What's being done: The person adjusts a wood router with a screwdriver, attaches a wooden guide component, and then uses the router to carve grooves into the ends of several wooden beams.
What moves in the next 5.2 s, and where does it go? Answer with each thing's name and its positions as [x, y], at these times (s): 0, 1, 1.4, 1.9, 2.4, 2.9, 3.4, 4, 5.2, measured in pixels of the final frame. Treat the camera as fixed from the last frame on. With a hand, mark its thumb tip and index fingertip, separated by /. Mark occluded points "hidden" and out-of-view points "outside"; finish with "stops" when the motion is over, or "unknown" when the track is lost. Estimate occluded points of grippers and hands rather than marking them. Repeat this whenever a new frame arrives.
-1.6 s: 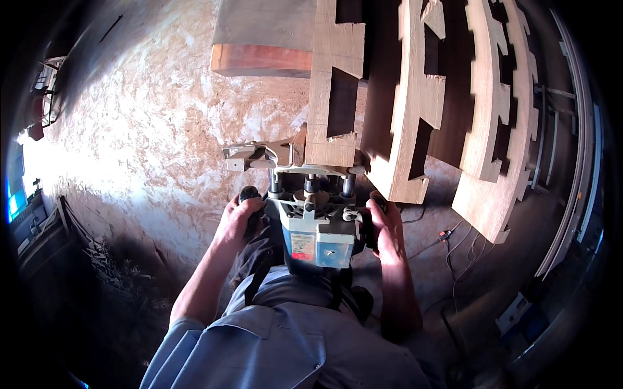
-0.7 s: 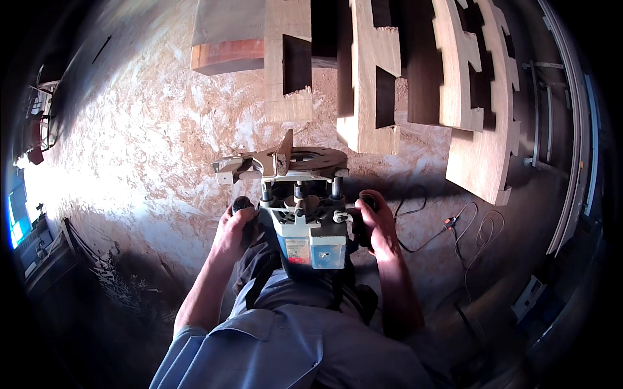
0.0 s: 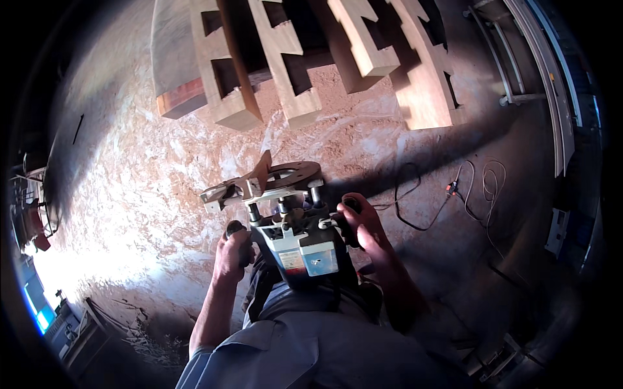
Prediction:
blue and grey plunge router with wooden fence: [294, 229] [274, 238] [288, 226] [366, 216] [372, 210] [305, 222] [290, 217] [355, 194] [324, 208]
wooden beam with dovetail notches: [214, 47] [214, 47] [214, 47] [214, 47] [214, 47] [214, 47] [214, 47] [214, 47] [161, 79]
left hand: [244, 232]/[246, 236] [225, 240]/[227, 244] [239, 232]/[240, 239] [319, 224]/[321, 230] [327, 229]/[327, 231] [261, 243]/[262, 242] [257, 222]/[267, 221] [233, 128]/[255, 127] [185, 129]/[213, 109]
right hand: [338, 205]/[340, 201] [318, 215]/[323, 209] [335, 205]/[339, 201] [405, 189]/[403, 191] [407, 183]/[403, 181] [344, 192]/[347, 184] [358, 194]/[335, 209] [390, 190]/[369, 202] [358, 207]/[342, 218]

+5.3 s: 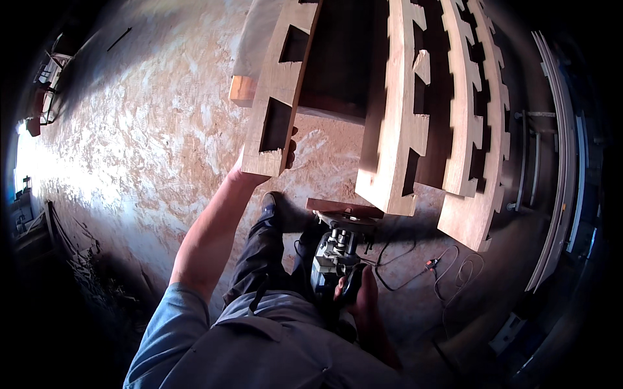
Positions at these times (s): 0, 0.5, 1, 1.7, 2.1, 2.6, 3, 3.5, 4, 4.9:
blue and grey plunge router with wooden fence: [338, 253] [329, 255] [297, 259] [268, 243] [274, 237] [272, 232] [272, 233] [271, 237] [271, 235] [274, 240]
left hand: [253, 125]/[289, 120] [261, 207]/[267, 210] [280, 239]/[294, 234] [220, 235]/[220, 237] [222, 224]/[221, 226] [222, 219]/[221, 222] [222, 217]/[222, 221] [222, 217]/[221, 222] [222, 217]/[221, 222] [225, 221]/[225, 226]
right hand: [369, 266]/[350, 269] [364, 265]/[345, 267] [332, 278]/[318, 277] [331, 231]/[329, 217] [339, 220]/[332, 214] [334, 222]/[329, 216] [333, 229]/[332, 221] [334, 227]/[332, 220] [330, 230]/[330, 220] [333, 232]/[335, 221]

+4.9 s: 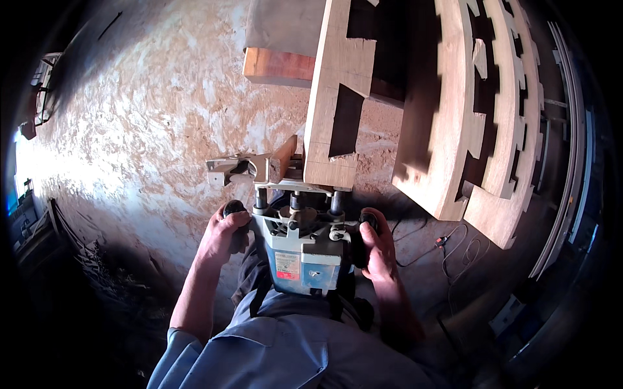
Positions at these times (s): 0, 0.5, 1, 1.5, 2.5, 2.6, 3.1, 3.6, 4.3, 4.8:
blue and grey plunge router with wooden fence: [299, 233] [311, 231] [317, 233] [318, 231] [322, 233] [322, 233] [321, 233] [321, 232] [328, 232] [328, 235]
left hand: [243, 215]/[242, 219] [256, 218]/[255, 220] [261, 219]/[259, 223] [261, 217]/[260, 220] [264, 216]/[261, 222] [264, 216]/[261, 222] [265, 215]/[262, 220] [266, 216]/[263, 218] [269, 214]/[266, 219] [272, 223]/[270, 228]
right hand: [361, 223]/[362, 209] [374, 217]/[373, 205] [378, 217]/[376, 206] [379, 218]/[378, 206] [384, 217]/[380, 207] [383, 218]/[380, 208] [382, 220]/[380, 209] [384, 219]/[381, 208] [385, 221]/[384, 209] [385, 223]/[383, 212]

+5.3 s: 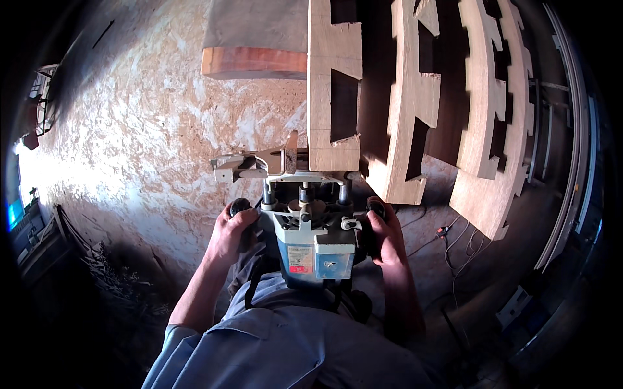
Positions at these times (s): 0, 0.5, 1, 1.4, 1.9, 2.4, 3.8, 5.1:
blue and grey plunge router with wooden fence: [309, 224] [314, 223] [320, 223] [318, 222] [316, 221] [309, 228] [290, 243] [309, 231]
left hand: [251, 212]/[250, 215] [257, 211]/[258, 216] [263, 212]/[262, 216] [261, 211]/[260, 215] [258, 212]/[257, 217] [259, 215]/[265, 211] [290, 224]/[288, 206] [271, 218]/[278, 210]
right hand: [369, 210]/[369, 197] [372, 208]/[370, 199] [380, 204]/[376, 195] [377, 207]/[375, 196] [375, 208]/[371, 196] [396, 230]/[365, 227] [350, 276]/[325, 267] [396, 223]/[363, 232]

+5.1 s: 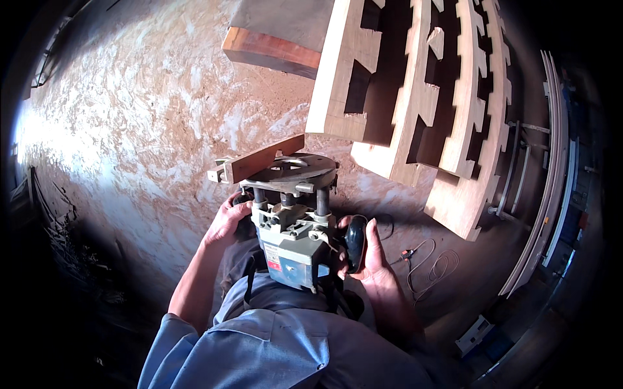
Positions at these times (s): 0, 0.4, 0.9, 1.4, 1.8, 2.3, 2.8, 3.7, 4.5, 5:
blue and grey plunge router with wooden fence: [290, 219] [298, 213] [302, 205] [302, 200] [304, 198] [303, 198] [303, 194] [302, 196] [300, 203] [277, 233]
left hand: [253, 202]/[260, 197] [244, 196]/[244, 200] [248, 187]/[247, 191] [249, 179]/[248, 183] [250, 176]/[248, 183] [251, 169]/[247, 183] [250, 169]/[248, 181] [251, 170]/[248, 180] [247, 186]/[244, 195] [229, 206]/[230, 200]
right hand: [376, 219]/[343, 225] [375, 203]/[351, 206] [374, 199]/[355, 200] [376, 192]/[355, 196] [380, 185]/[359, 196] [382, 183]/[360, 195] [380, 183]/[359, 194] [379, 183]/[357, 193] [370, 189]/[350, 203] [349, 249]/[339, 238]

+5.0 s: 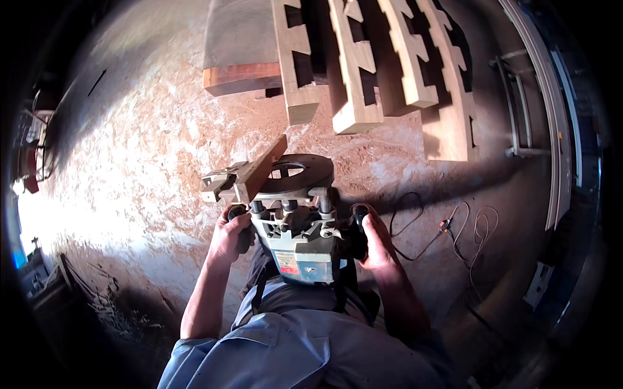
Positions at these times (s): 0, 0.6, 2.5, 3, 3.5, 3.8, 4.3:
blue and grey plunge router with wooden fence: [294, 224] [352, 300] hidden hidden hidden hidden hidden
red and black screwdriver: hidden outside [435, 386] [440, 375] [437, 378] [439, 372] [438, 371]
right hand: [362, 214]/[351, 209] [351, 318]/[348, 293] [435, 388]/[447, 388] [434, 364]/[451, 368] [427, 365]/[446, 372] [428, 363]/[441, 365] [429, 365]/[442, 368]

